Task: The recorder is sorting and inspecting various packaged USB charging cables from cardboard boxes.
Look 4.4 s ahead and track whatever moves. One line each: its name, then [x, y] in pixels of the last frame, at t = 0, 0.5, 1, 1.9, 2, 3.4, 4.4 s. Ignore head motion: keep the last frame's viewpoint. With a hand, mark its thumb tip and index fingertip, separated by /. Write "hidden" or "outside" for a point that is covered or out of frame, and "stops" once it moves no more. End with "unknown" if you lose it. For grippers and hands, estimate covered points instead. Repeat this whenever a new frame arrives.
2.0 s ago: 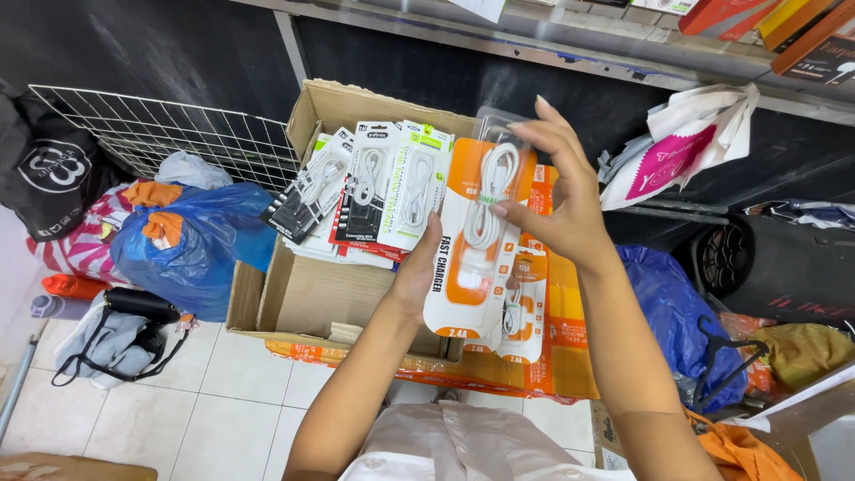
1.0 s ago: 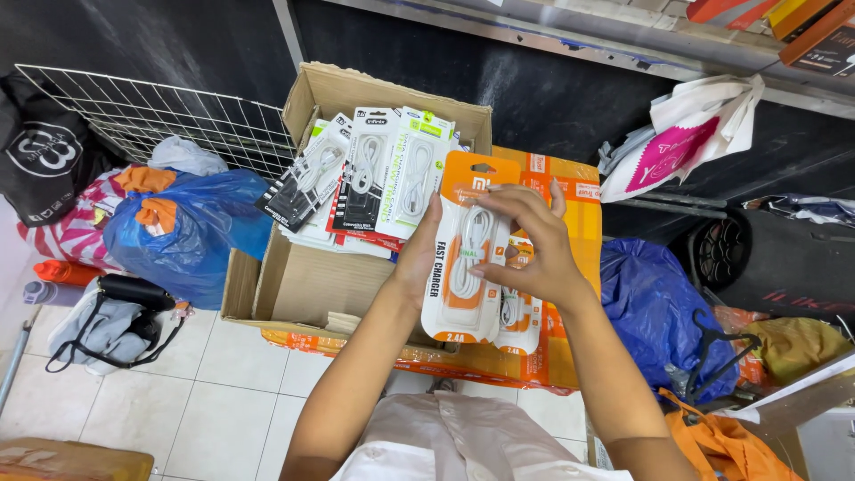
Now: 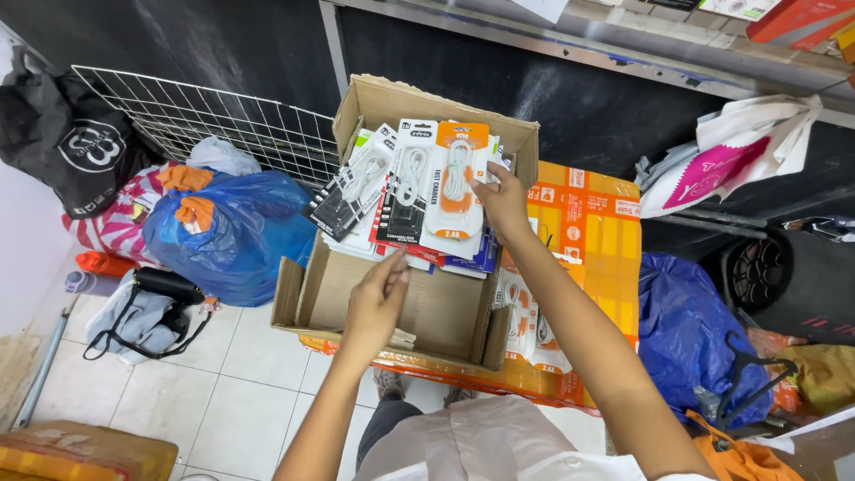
orange and white charger package card: hidden hidden [536, 295] [542, 287] [544, 287] [582, 292] [543, 273]
coiled white cable in clear blister: hidden hidden [529, 309] [536, 302] [537, 303] [591, 308] [606, 193]
left hand: [406, 276]/[402, 249] [432, 292]/[433, 261] [575, 400]/[596, 376] [540, 358]/[533, 314] [540, 359]/[533, 315] [539, 297]/[539, 270] [513, 279]/[517, 251]
right hand: [471, 181]/[476, 165] [508, 188]/[525, 182] [615, 296]/[615, 294] [538, 301]/[546, 285] [533, 300]/[537, 292] [575, 306]/[583, 271] [580, 209]/[592, 173]

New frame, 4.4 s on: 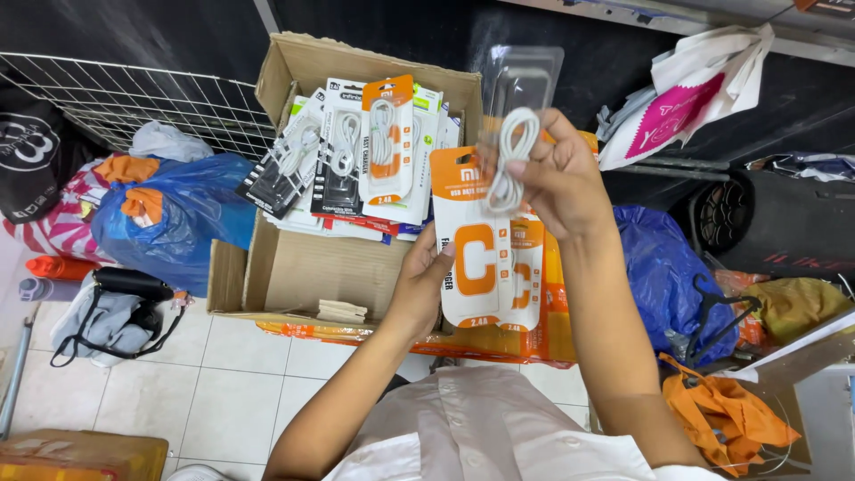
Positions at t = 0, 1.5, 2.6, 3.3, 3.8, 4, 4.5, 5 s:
orange and white charger package card: [472, 238] [448, 211] [451, 184] stops
coiled white cable in clear blister: [514, 144] [491, 80] [476, 44] [471, 42] [467, 65] [458, 88] [453, 108] [460, 105]
left hand: [456, 247]/[461, 217] [394, 199]/[475, 195] [393, 171]/[465, 163] [397, 173]/[475, 164] [397, 181]/[460, 167] [392, 181]/[457, 170] [389, 178]/[472, 177] [386, 176]/[476, 171]
right hand: [512, 166]/[521, 126] [488, 111]/[525, 58] [461, 118]/outside [464, 113]/outside [462, 135]/outside [451, 154]/outside [455, 172]/[488, 12] [454, 88]/[488, 7]

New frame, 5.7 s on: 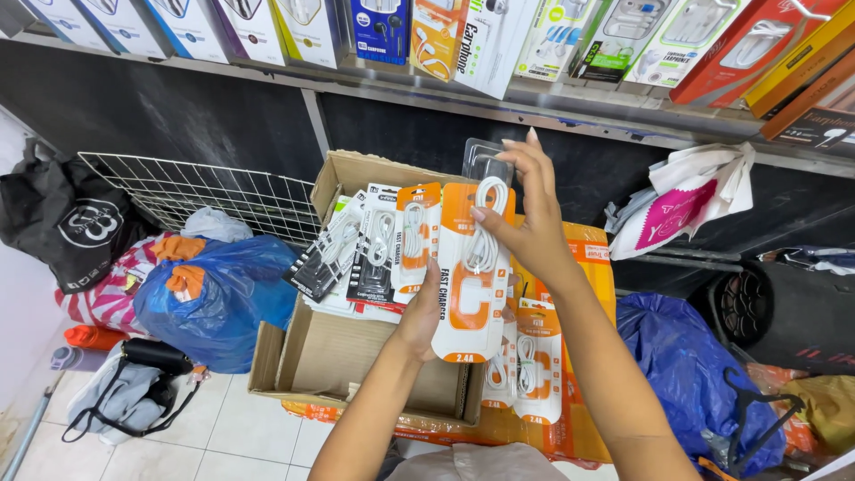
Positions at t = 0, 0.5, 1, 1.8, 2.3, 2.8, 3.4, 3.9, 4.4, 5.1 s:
orange and white charger cable package: [417, 238] [417, 238] [417, 238] [417, 238] [417, 238] [417, 238] [417, 238] [422, 217] [426, 202] [430, 225]
orange and white charger package card: [473, 273] [479, 277] [477, 275] [470, 270] [465, 270] [470, 276] [441, 286] [416, 241] [391, 233] [391, 233]
coiled white cable in clear blister: [486, 220] [489, 228] [485, 238] [472, 267] [469, 270] [472, 276] [444, 286] [416, 240] [391, 228] [391, 228]
left hand: [427, 259]/[494, 254] [439, 263]/[486, 257] [433, 259]/[491, 257] [425, 254]/[472, 243] [425, 252]/[471, 247] [427, 254]/[475, 248] [420, 272]/[432, 256] [382, 330]/[379, 302] [390, 319]/[375, 293] [386, 288]/[356, 273]
right hand: [475, 211]/[499, 159] [471, 219]/[489, 163] [466, 236]/[487, 180] [454, 284]/[471, 223] [466, 265]/[470, 224] [466, 273]/[472, 230] [464, 284]/[458, 277] [436, 243]/[444, 221] [416, 229]/[430, 197] [442, 254]/[446, 227]

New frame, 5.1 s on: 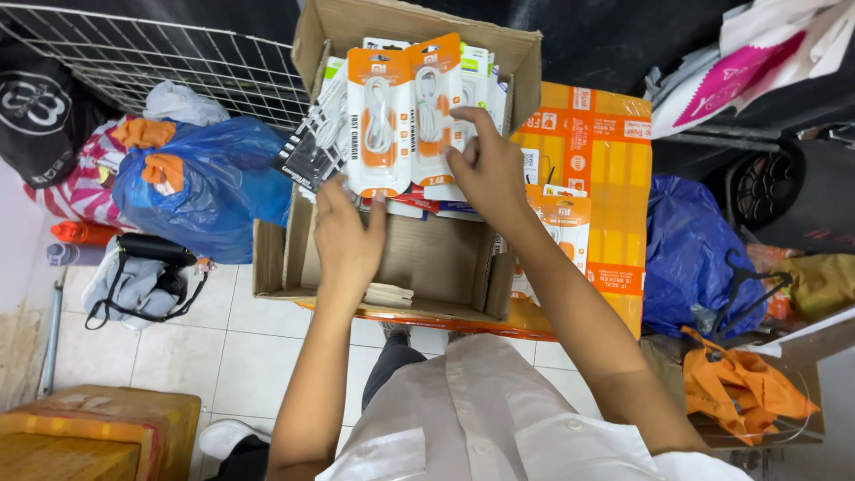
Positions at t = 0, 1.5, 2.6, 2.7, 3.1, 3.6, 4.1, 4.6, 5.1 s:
orange and white charger package card: [564, 234] [564, 234] [517, 243] [515, 243] [510, 242] [540, 248] [527, 160] [517, 174] [464, 159]
coiled white cable in clear blister: [544, 261] [544, 261] [544, 261] [552, 235] [587, 239] [552, 202] [503, 152] [517, 166] [528, 179]
left hand: [381, 195]/[344, 176] [521, 255]/[514, 207] [537, 265]/[539, 243] [535, 264]/[537, 244] [524, 246]/[530, 236] [543, 240]/[554, 235] [522, 196]/[529, 188] [502, 178]/[516, 167] [455, 176]/[457, 147]
right hand: [449, 151]/[455, 115] [586, 268]/[585, 263] [574, 250]/[582, 236] [555, 252]/[570, 240] [615, 238]/[616, 236] [589, 244]/[577, 229] [522, 184]/[565, 129] [573, 151]/[558, 133] [559, 176]/[525, 158]

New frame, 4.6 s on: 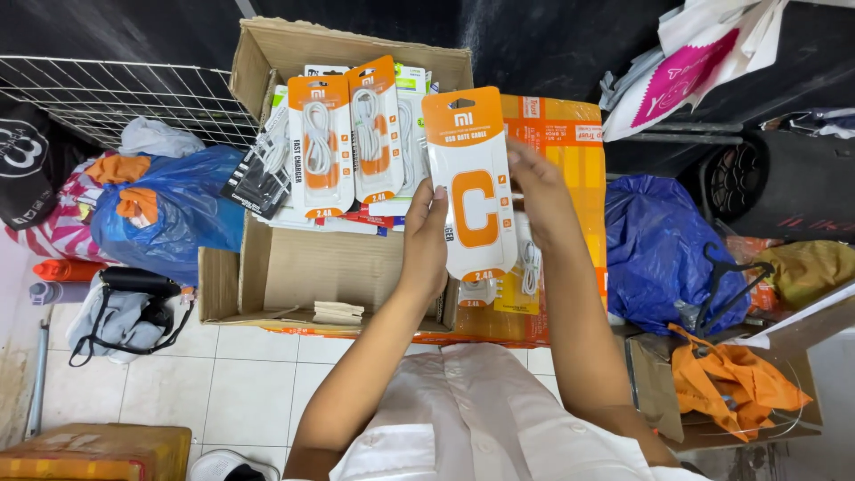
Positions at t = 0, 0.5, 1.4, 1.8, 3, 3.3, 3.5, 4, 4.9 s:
orange and white charger package card: [472, 184] [416, 174] [438, 242] [447, 237] [445, 177] [440, 174] [440, 175] [440, 178] [457, 160]
coiled white cable in clear blister: [468, 177] [479, 187] [526, 165] [504, 117] [493, 51] [479, 54] stops
left hand: [441, 190]/[457, 178] [392, 191]/[394, 164] [422, 245]/[425, 220] [423, 241]/[428, 213] [414, 190]/[414, 157] [411, 185]/[411, 150] [411, 187]/[413, 152] [380, 179]/[439, 166] [390, 156]/[428, 141]
right hand: [510, 159]/[497, 143] [501, 184]/[469, 169] [561, 144]/[511, 145] [513, 117]/[520, 92] [493, 57]/[528, 21] [482, 67]/[521, 26] [480, 61]/[513, 16] [487, 53]/[521, 7] [487, 57]/outside

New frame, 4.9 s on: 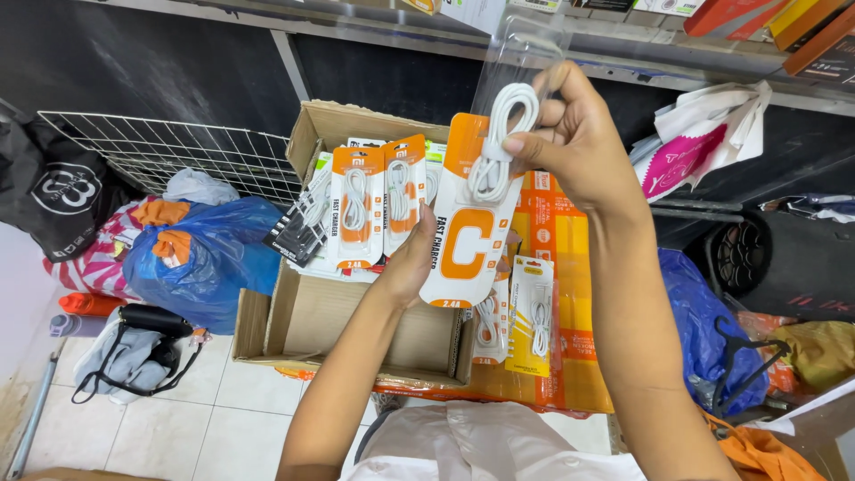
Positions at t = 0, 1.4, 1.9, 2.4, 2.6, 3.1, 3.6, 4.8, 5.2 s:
orange and white charger package card: [474, 214] [477, 242] [469, 231] [467, 235] [468, 236] [471, 229] [470, 233] [413, 207] [404, 185]
coiled white cable in clear blister: [506, 132] [485, 183] [475, 204] [471, 243] [471, 245] [471, 241] [471, 248] [419, 219] [402, 193]
left hand: [422, 207]/[452, 196] [431, 228]/[492, 228] [417, 216]/[490, 217] [418, 218]/[488, 221] [421, 218]/[489, 221] [423, 212]/[491, 216] [425, 215]/[488, 218] [395, 200]/[396, 179] [384, 228]/[377, 202]
right hand: [510, 135]/[536, 95] [470, 158]/[502, 107] [462, 191]/[488, 137] [472, 210]/[485, 172] [471, 216]/[484, 176] [467, 217]/[468, 171] [472, 223]/[472, 179] [446, 215]/[440, 207] [430, 189]/[431, 184]

